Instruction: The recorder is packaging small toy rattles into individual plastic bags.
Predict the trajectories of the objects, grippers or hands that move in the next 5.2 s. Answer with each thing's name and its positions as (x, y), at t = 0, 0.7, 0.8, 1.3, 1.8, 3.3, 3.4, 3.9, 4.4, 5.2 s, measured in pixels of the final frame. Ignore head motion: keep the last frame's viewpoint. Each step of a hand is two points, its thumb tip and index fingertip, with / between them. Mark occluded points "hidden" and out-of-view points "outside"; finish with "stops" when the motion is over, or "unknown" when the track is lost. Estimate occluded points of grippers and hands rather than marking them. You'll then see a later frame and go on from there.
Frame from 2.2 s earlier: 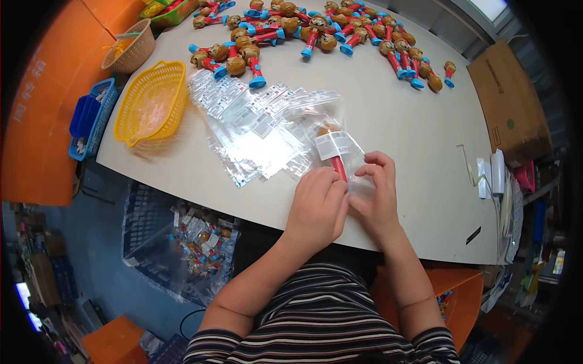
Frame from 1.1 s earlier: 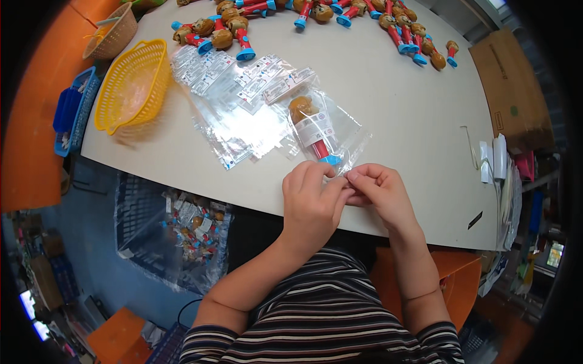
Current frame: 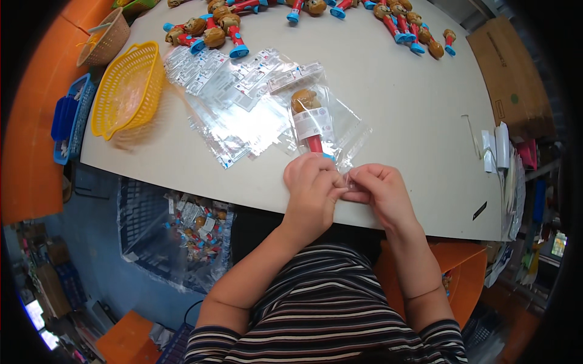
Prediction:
toy rattle in clear plastic bag: (312, 126) (322, 123) (319, 122) (315, 122) (318, 128) (303, 149) (298, 148) (298, 154) (286, 153) (259, 162)
left hand: (337, 187)/(336, 183) (121, 88)/(118, 89) (113, 75)/(111, 75) (301, 178)/(313, 163) (305, 174)/(301, 173) (284, 120)/(286, 109) (281, 116)/(281, 109) (223, 122)/(276, 113) (204, 129)/(258, 102) (208, 121)/(237, 112)
right hand: (356, 168)/(346, 176) (352, 175)/(347, 184) (354, 174)/(348, 183) (346, 178)/(340, 167) (352, 171)/(348, 174) (332, 188)/(339, 150) (329, 189)/(342, 147) (328, 184)/(323, 157) (312, 182)/(323, 155) (289, 193)/(299, 166)

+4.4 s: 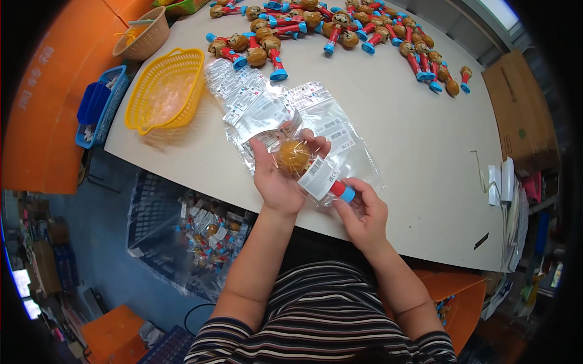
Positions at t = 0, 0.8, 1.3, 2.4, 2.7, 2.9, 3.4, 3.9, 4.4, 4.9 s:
toy rattle in clear plastic bag: (315, 174) (290, 179) (279, 179) (177, 228) (204, 235) hidden hidden hidden hidden hidden
clear plastic bag with label: (340, 142) (340, 142) (340, 142) (340, 142) (338, 141) (341, 144) (338, 132) (331, 127) (332, 124) (336, 126)
left hand: (246, 142)/(297, 126) (248, 135)/(274, 131) (245, 158)/(259, 141) (161, 226)/(164, 200) (186, 239)/(192, 239) (178, 212)/(174, 208) (373, 191)/(370, 167) (354, 184)/(346, 163) (341, 172)/(339, 168) (354, 176)/(349, 159)
right hand: (334, 203)/(346, 179) (312, 210)/(326, 186) (299, 211)/(314, 191) (359, 182)/(377, 163) (370, 176)/(378, 172) (377, 170)/(374, 168) (379, 158)/(373, 166) (353, 162)/(359, 164) (359, 165)/(357, 167) (358, 165)/(374, 170)

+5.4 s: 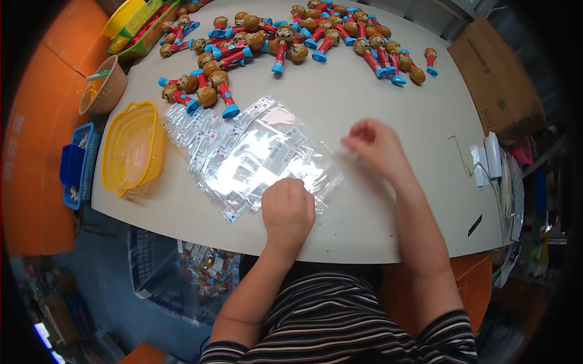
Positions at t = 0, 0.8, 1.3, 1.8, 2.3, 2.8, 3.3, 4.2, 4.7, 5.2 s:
red toy rattle with brown head: (369, 57) (341, 184) (345, 190) (346, 186) (322, 202) (313, 193) (299, 183) (285, 176) (288, 180) (292, 169)
clear plastic bag with label: (288, 155) (288, 152) (289, 152) (301, 147) (294, 170) (297, 174) (292, 174) (288, 168) (290, 171) (293, 163)
left hand: (303, 191)/(302, 186) (306, 183)/(304, 180) (317, 183)/(317, 178) (325, 185)/(327, 180) (324, 201)/(322, 198) (331, 212)/(329, 208) (329, 213)/(328, 207) (305, 220)/(304, 213) (330, 222)/(329, 217) (283, 227)/(279, 229)
right hand: (347, 141)/(354, 133) (372, 181)/(361, 188) (372, 195)/(357, 193) (372, 194)/(356, 190) (339, 214)/(334, 201) (338, 221)/(348, 204) (330, 203)/(340, 179) (330, 204)/(330, 193) (335, 205)/(332, 200) (336, 196)/(334, 189)

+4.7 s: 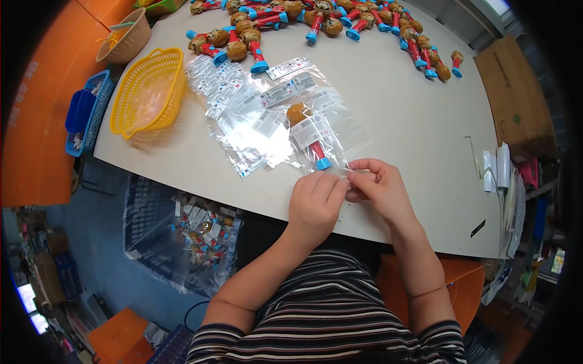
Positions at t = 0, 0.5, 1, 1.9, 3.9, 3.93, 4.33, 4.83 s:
red toy rattle with brown head: (311, 136) (314, 129) (320, 131) (316, 130) (228, 196) (211, 207) (206, 233) hidden
clear plastic bag with label: (310, 132) (312, 127) (318, 128) (314, 126) (227, 188) (211, 198) (206, 229) hidden
clear plastic bag with label: (323, 102) (323, 102) (323, 102) (323, 102) (323, 102) (323, 102) (336, 102) (323, 107)
left hand: (344, 191)/(344, 184) (296, 187)/(291, 188) (147, 78)/(145, 78) (308, 186)/(317, 176) (217, 218)/(204, 204) (204, 226)/(192, 215) (206, 247)/(201, 245) (339, 154)/(338, 130)
right hand: (351, 173)/(347, 169) (352, 165)/(350, 160) (349, 176)/(347, 169) (352, 183)/(347, 174) (354, 167)/(359, 142) (358, 164)/(363, 140) (367, 143)/(377, 137) (346, 139)/(353, 138)

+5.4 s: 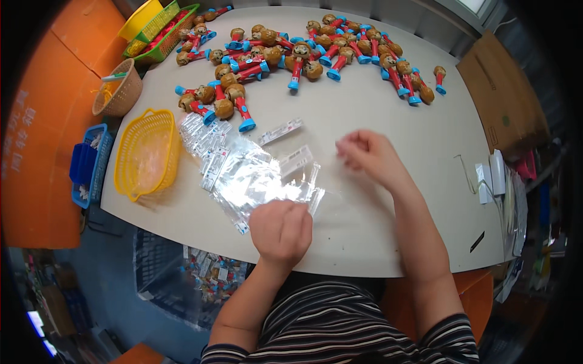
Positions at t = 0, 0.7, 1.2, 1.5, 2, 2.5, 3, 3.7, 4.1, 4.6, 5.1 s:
red toy rattle with brown head: (298, 66) (343, 133) (360, 210) (357, 207) (354, 215) (344, 213) (330, 210) (308, 212) (299, 210) (300, 206) (298, 203)
clear plastic bag with label: (295, 164) (284, 170) (294, 169) (319, 141) (327, 159) (303, 179) (307, 178) (300, 201) (297, 197) (300, 193) (300, 191)
left hand: (299, 209)/(302, 204) (314, 202)/(312, 197) (323, 194)/(321, 191) (334, 197)/(333, 193) (346, 202)/(345, 199) (341, 207)/(339, 204) (336, 216)/(335, 212) (343, 238)/(343, 233) (322, 238)/(322, 230) (317, 244)/(318, 236) (313, 246)/(312, 238)
right hand: (339, 144)/(340, 147) (352, 158)/(358, 152) (369, 225)/(367, 211) (364, 218)/(365, 203) (357, 221)/(357, 206) (354, 226)/(355, 209) (346, 236)/(349, 224) (340, 221)/(344, 208) (332, 237)/(339, 216) (318, 235)/(322, 212) (327, 237)/(331, 221)

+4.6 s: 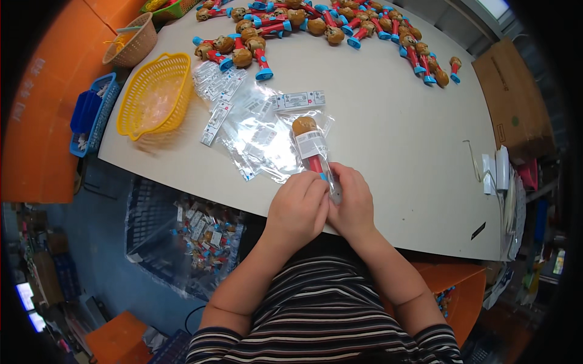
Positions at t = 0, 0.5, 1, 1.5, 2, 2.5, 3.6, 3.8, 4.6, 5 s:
red toy rattle with brown head: (312, 149) (311, 146) (313, 147) (317, 149) (319, 150) (320, 148) (324, 147) (323, 148) (318, 141) (313, 141)
clear plastic bag with label: (310, 143) (311, 140) (313, 141) (317, 142) (319, 144) (320, 142) (324, 140) (323, 141) (320, 137) (315, 135)
left hand: (323, 197)/(326, 188) (319, 198)/(320, 188) (333, 210)/(333, 200) (337, 210)/(335, 204) (340, 209)/(338, 204) (338, 209)/(333, 204) (346, 208)/(346, 201) (346, 207)/(342, 203) (145, 93)/(147, 92) (139, 103)/(137, 97)
right hand: (324, 192)/(331, 166) (334, 194)/(338, 178) (341, 192)/(342, 183) (344, 193)/(346, 179) (346, 195)/(347, 181) (347, 194)/(352, 181) (355, 189)/(362, 183) (354, 190)/(360, 185) (353, 182)/(364, 185) (370, 184)/(376, 173)

